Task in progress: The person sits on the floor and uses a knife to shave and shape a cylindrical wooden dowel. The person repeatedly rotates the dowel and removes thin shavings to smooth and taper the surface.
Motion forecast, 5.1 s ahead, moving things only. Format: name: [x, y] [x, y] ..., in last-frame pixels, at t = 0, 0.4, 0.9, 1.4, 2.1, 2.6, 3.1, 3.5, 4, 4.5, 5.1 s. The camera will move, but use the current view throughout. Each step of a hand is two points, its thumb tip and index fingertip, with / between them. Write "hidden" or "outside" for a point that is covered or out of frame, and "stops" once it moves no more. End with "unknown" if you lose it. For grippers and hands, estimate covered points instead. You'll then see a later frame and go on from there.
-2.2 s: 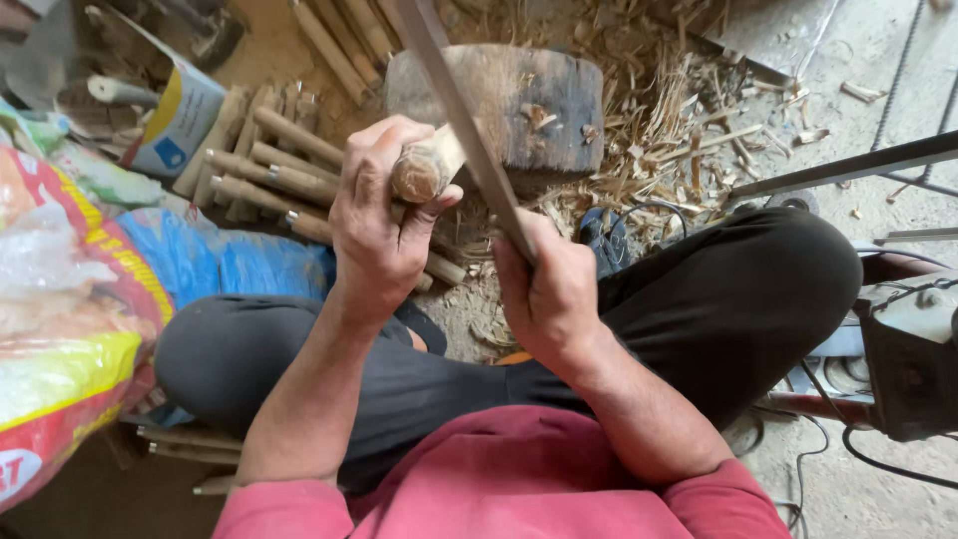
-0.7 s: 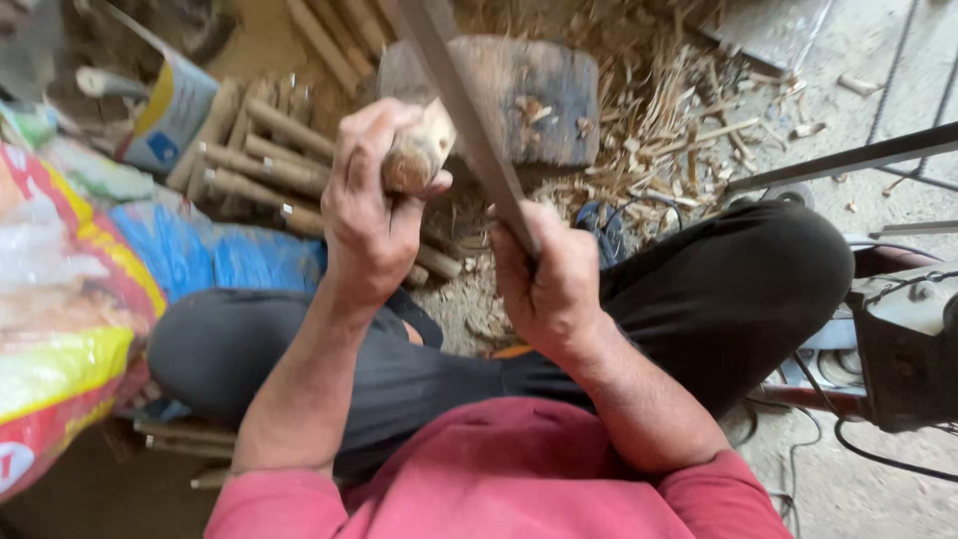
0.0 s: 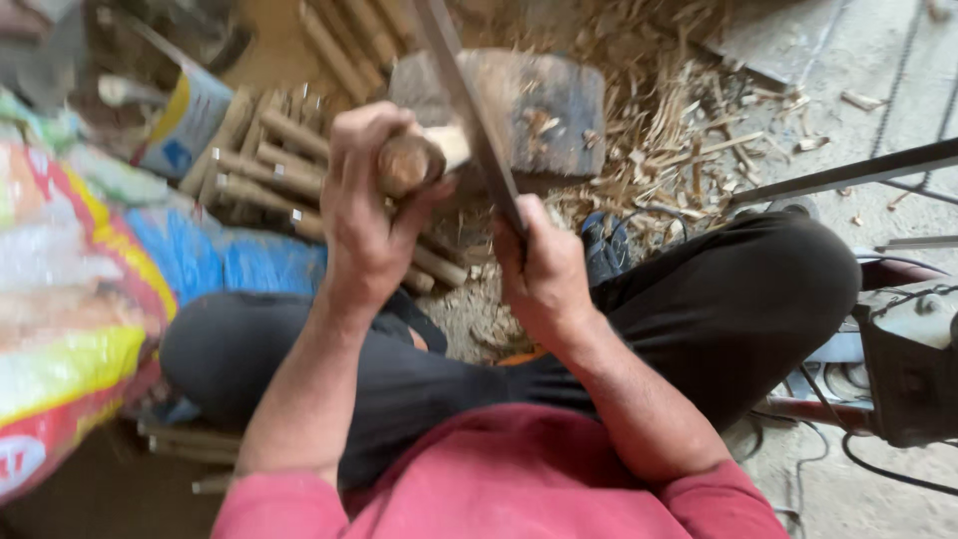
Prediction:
wooden dowel with metal ferrule: [434, 151] [443, 158] [441, 165] [444, 156] [456, 89] [442, 130] [430, 161] [430, 153] [440, 164] [422, 155] [422, 154]
long knife with red-brown handle: [482, 142] [466, 149] [469, 150] [463, 153] [521, 110] [445, 149] [462, 164] [486, 164] [446, 157] [467, 143] [478, 151]
left hand: [464, 179]/[406, 110] [468, 197]/[426, 138] [473, 197]/[431, 138] [461, 197]/[423, 132] [461, 176]/[425, 119] [459, 179]/[426, 104] [431, 188]/[395, 133] [439, 194]/[400, 141] [451, 192]/[412, 141] [435, 187]/[395, 124] [444, 185]/[407, 126]
right hand: [495, 224]/[498, 218] [486, 231]/[483, 207] [487, 228]/[481, 200] [488, 227]/[485, 204] [509, 214]/[511, 211] [490, 221]/[489, 200] [489, 235]/[486, 212] [488, 233]/[487, 215] [474, 231]/[473, 211] [479, 219]/[479, 207] [486, 226]/[488, 224]

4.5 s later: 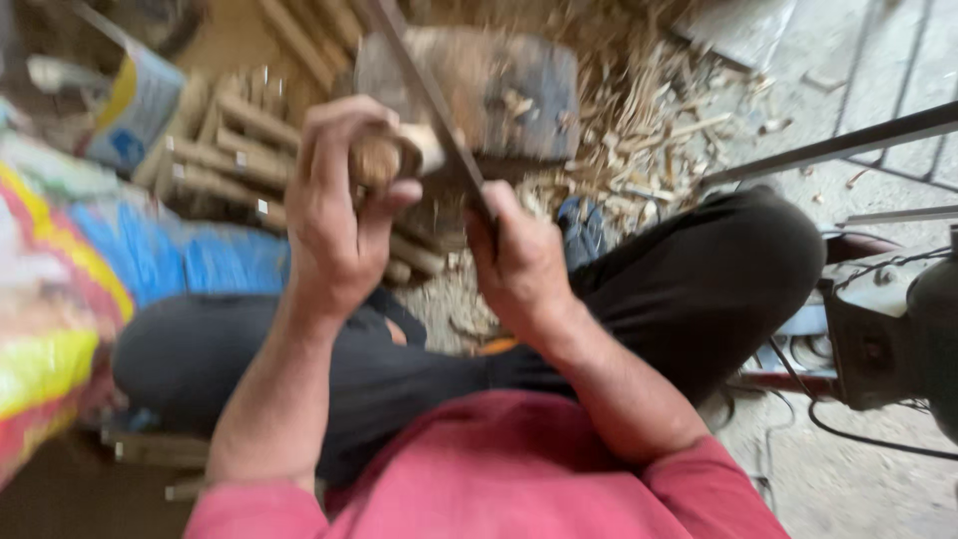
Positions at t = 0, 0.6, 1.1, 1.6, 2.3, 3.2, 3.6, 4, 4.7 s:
wooden dowel with metal ferrule: [409, 151] [407, 149] [407, 151] [415, 158] [424, 137] [428, 176] [445, 209] [417, 212] [343, 88]
long knife with red-brown handle: [454, 138] [464, 146] [466, 144] [455, 151] [503, 139] [521, 129] [476, 115] [444, 117] [464, 86]
left hand: [423, 184]/[380, 118] [430, 181]/[392, 121] [435, 187]/[392, 114] [452, 194]/[405, 127] [438, 167]/[403, 107] [416, 146]/[436, 152] [438, 159]/[456, 171] [392, 148]/[442, 165] [366, 124]/[377, 68]
right hand: [467, 216]/[466, 204] [473, 222]/[475, 220] [472, 217]/[470, 213] [469, 222]/[463, 200] [489, 203]/[482, 200] [512, 182]/[504, 185] [488, 169]/[489, 166] [481, 183]/[479, 175] [478, 152]/[478, 132]

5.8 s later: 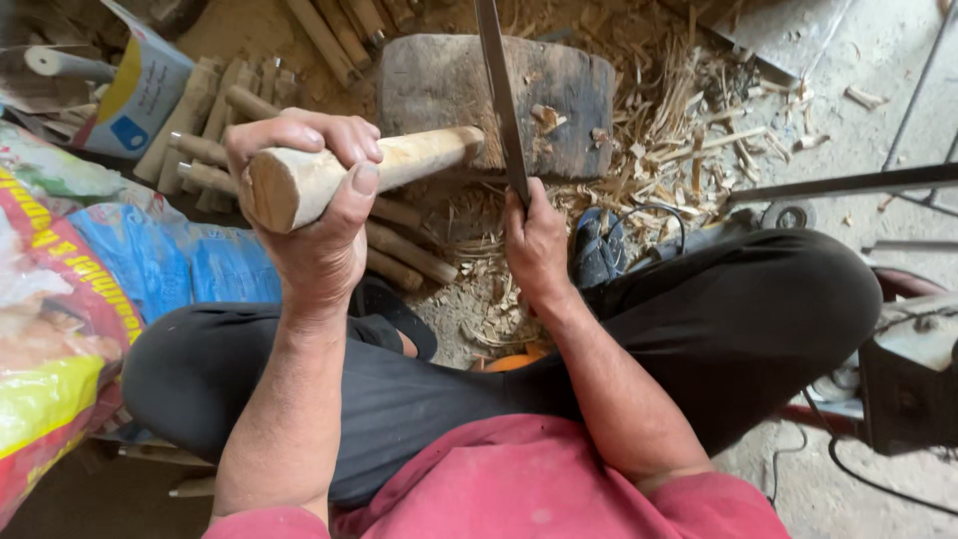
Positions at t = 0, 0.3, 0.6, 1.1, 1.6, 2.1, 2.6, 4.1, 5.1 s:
wooden dowel with metal ferrule: [382, 165] [391, 164] [384, 159] [394, 164] [397, 145] [402, 166] [390, 153] [380, 140] [368, 131]
long knife with red-brown handle: [509, 138] [497, 141] [487, 137] [482, 126] [508, 118] [488, 128] [495, 134] stops
left hand: [367, 166]/[302, 145] [394, 186]/[329, 147] [402, 172]/[344, 144] [407, 182]/[356, 157] [412, 167]/[357, 138] [421, 173]/[374, 151] [407, 174]/[352, 133] [401, 142]/[331, 114] [394, 118]/[320, 103]
right hand: [511, 189]/[510, 189] [503, 189]/[503, 196] [500, 188]/[501, 182] [500, 188]/[499, 196] [504, 170]/[507, 172] [499, 180]/[502, 178] stops

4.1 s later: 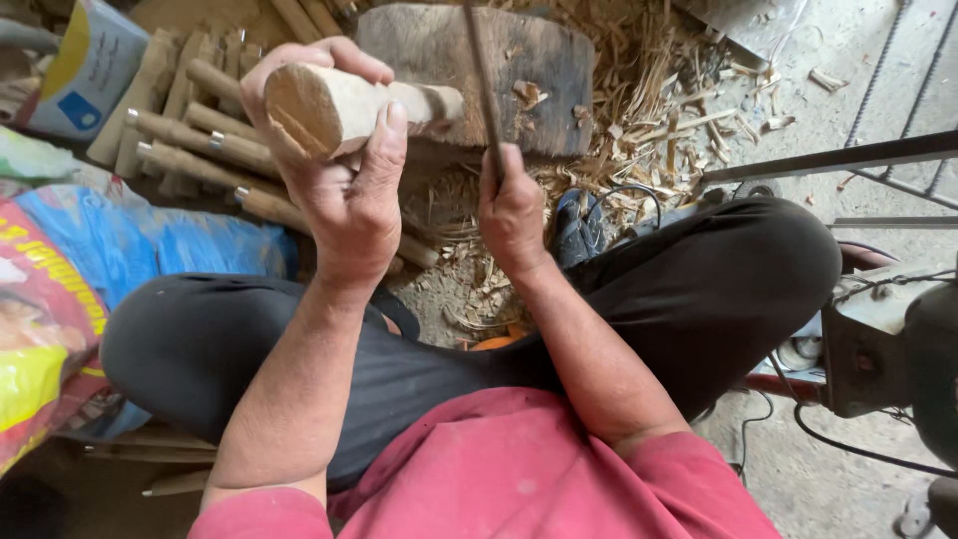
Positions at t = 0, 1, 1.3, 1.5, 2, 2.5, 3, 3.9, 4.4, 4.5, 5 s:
wooden dowel with metal ferrule: [374, 108] [361, 99] [362, 78] [355, 97] [378, 72] [387, 63] [401, 135] [380, 107] [404, 131] [413, 131] [406, 137]
long knife with red-brown handle: [491, 120] [483, 123] [488, 117] [483, 115] [480, 118] [485, 134] [486, 145] [481, 129] [441, 155] [422, 143] [431, 140]
left hand: [395, 112]/[324, 78] [387, 87]/[312, 66] [388, 87]/[305, 69] [394, 47]/[301, 38] [411, 53]/[329, 44] [427, 85]/[372, 40] [321, 109]/[400, 98] [378, 154]/[335, 85] [399, 161]/[377, 117] [403, 162]/[381, 113] [412, 168]/[385, 121]
right hand: [490, 159]/[491, 162] [488, 164]/[489, 168] [488, 169]/[489, 170] [490, 161]/[488, 166] [493, 169]/[494, 165] [479, 175]/[477, 168] [480, 192]/[481, 177] [487, 210]/[486, 182] [466, 226]/[470, 198] [453, 219]/[450, 191] [451, 223]/[454, 206]

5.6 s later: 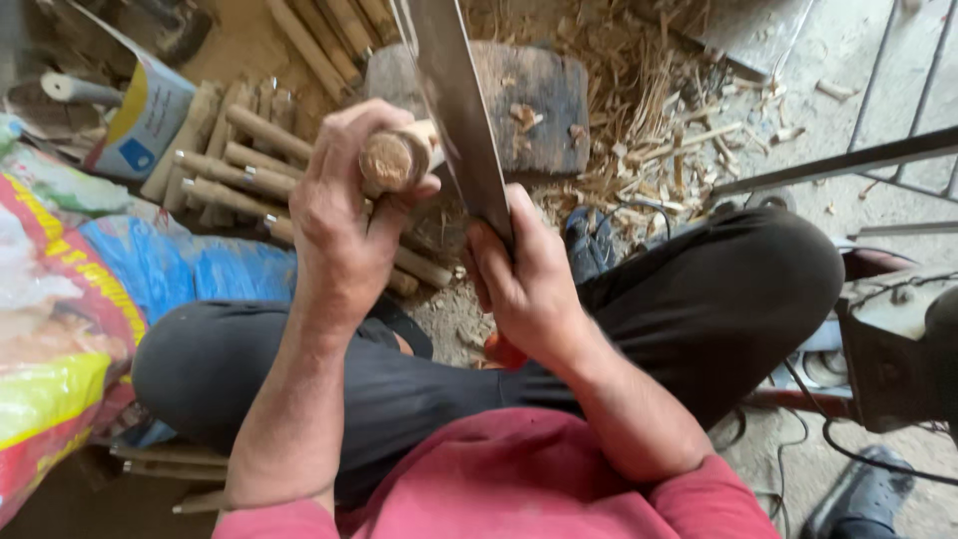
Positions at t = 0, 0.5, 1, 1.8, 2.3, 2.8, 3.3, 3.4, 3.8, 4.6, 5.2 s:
wooden dowel with metal ferrule: [419, 148] [419, 142] [417, 140] [408, 129] [416, 128] [415, 130] [412, 126] [419, 117] [413, 129] [401, 132] [426, 101]
long knife with red-brown handle: [474, 157] [487, 149] [470, 143] [487, 126] [462, 139] [467, 118] [477, 124] [483, 128] [488, 135] [468, 131] [517, 113]
left hand: [437, 173]/[393, 124] [437, 174]/[391, 124] [426, 158]/[386, 113] [428, 159]/[367, 123] [428, 163]/[377, 126] [444, 160]/[389, 114] [444, 147]/[386, 115] [441, 146]/[384, 117] [445, 155]/[385, 118] [432, 150]/[379, 118] [447, 146]/[393, 105]
right hand: [479, 234]/[476, 224] [492, 220]/[495, 196] [485, 202]/[486, 188] [492, 199]/[498, 185] [483, 211]/[476, 202] [478, 192]/[482, 179] [492, 192]/[493, 182] [495, 186]/[501, 178] [496, 190]/[498, 183] [490, 184]/[495, 183] [514, 166]/[514, 168]

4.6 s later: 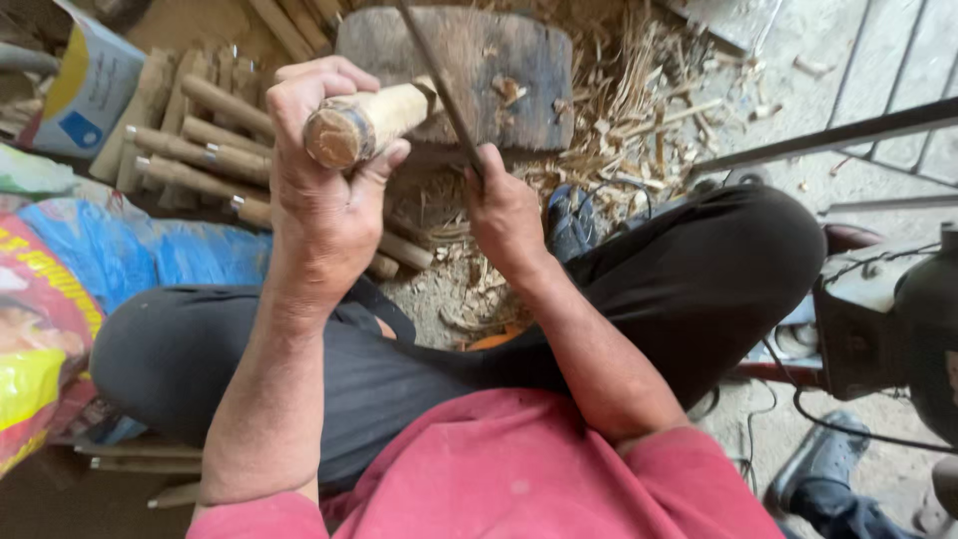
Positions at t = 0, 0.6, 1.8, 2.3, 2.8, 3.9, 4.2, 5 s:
wooden dowel with metal ferrule: [380, 115] [407, 80] [370, 95] [337, 79] [308, 70] [327, 132] [306, 132] [310, 120]
long knife with red-brown handle: [454, 114] [506, 94] [511, 147] [495, 148] [418, 117] [254, 191] stops
left hand: [415, 134]/[355, 99] [431, 130]/[372, 85] [347, 115]/[277, 55] [357, 99]/[342, 50] [342, 103]/[316, 52] [355, 136]/[321, 88] [335, 116]/[329, 105] [233, 122]/[283, 72]
right hand: [475, 169]/[481, 168] [500, 150]/[500, 152] [492, 181]/[498, 179] [488, 193]/[490, 187] [461, 156]/[475, 140] [412, 130]/[374, 129] [398, 196]/[363, 175] [393, 245]/[376, 183]

